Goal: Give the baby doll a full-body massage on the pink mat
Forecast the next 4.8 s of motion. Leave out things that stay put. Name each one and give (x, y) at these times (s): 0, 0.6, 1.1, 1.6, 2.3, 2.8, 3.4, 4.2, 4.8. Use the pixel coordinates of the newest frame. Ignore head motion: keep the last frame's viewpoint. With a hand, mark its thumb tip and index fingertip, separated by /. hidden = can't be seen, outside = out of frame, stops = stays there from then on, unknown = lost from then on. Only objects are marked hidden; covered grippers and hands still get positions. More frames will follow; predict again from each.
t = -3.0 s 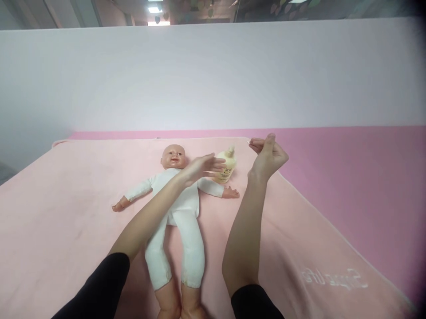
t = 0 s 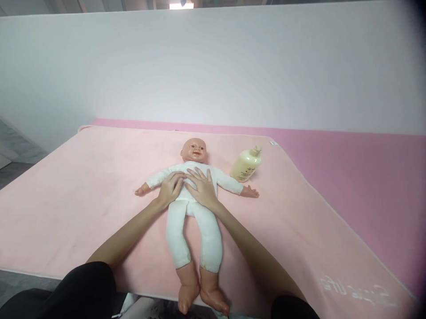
left hand: (182, 180)/(188, 177) (203, 197)/(206, 198) (205, 194)/(212, 183) (200, 183)/(196, 168) (177, 177)/(185, 171) (178, 177)/(185, 172) (195, 192)/(204, 197) (189, 177)/(190, 166) (181, 173)/(186, 167)
right hand: (186, 183)/(182, 175) (209, 179)/(203, 172) (212, 180)/(206, 173) (209, 180)/(203, 173) (192, 193)/(181, 191) (192, 179)/(192, 170) (209, 175)/(204, 171) (206, 180)/(200, 177) (185, 188)/(179, 180)

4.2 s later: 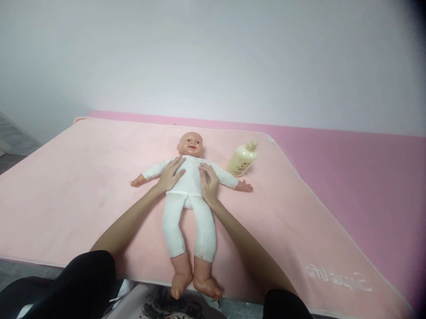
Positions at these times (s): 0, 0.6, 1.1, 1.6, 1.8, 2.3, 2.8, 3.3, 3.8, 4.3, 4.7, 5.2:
left hand: (186, 170)/(187, 159) (178, 167)/(183, 161) (195, 192)/(202, 190) (181, 168)/(177, 158) (176, 167)/(172, 158) (167, 168)/(159, 157) (160, 176)/(155, 162) (150, 171)/(142, 162) (137, 165)/(135, 161) (127, 158)/(130, 155) (117, 164)/(127, 155) (168, 162)/(151, 148)
right hand: (201, 173)/(196, 170) (181, 181)/(175, 173) (209, 168)/(204, 164) (187, 186)/(176, 185) (183, 178)/(178, 169) (202, 168)/(211, 162) (216, 176)/(227, 169) (224, 176)/(234, 170) (225, 175)/(244, 174) (249, 180)/(259, 181) (247, 185)/(250, 184) (240, 179)/(246, 177)

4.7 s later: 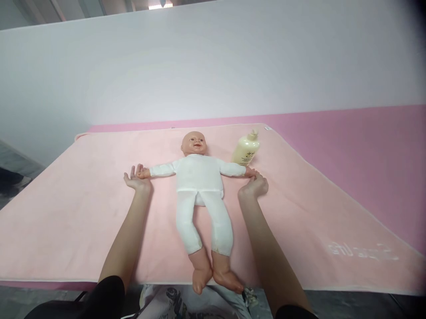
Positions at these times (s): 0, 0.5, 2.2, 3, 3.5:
left hand: (125, 173)/(133, 164) (174, 164)/(155, 153) (169, 168)/(158, 153) (173, 170)/(169, 154) (162, 164)/(147, 158)
right hand: (255, 175)/(258, 174) (248, 170)/(253, 167) (238, 168)/(259, 162) (225, 170)/(236, 159) unknown

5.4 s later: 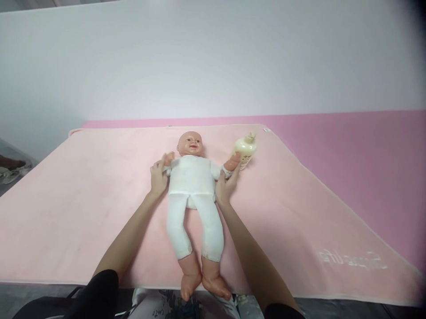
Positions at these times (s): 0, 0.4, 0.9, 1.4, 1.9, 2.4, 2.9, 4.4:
right hand: (224, 172)/(241, 161) (214, 177)/(201, 165) (215, 178)/(212, 164) (230, 174)/(251, 168) (213, 177)/(202, 165) (217, 176)/(218, 163) (227, 175)/(242, 163) (228, 172)/(249, 164)

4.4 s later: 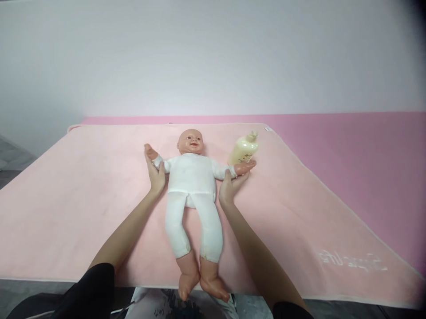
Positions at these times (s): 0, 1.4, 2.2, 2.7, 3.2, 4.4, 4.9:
left hand: (163, 162)/(147, 151) (167, 163)/(157, 147) (170, 169)/(180, 156) unknown
right hand: (228, 171)/(250, 163) (225, 169)/(246, 158) (214, 173)/(204, 160) (225, 167)/(243, 162) (229, 171)/(244, 162) (231, 166)/(253, 162) (216, 173)/(211, 160)

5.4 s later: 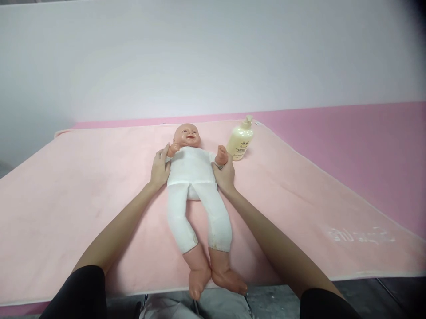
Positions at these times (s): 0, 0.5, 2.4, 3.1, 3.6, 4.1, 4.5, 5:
right hand: (215, 164)/(221, 152) (229, 157)/(254, 150) (225, 158)/(232, 151) (221, 159)/(226, 150) unknown

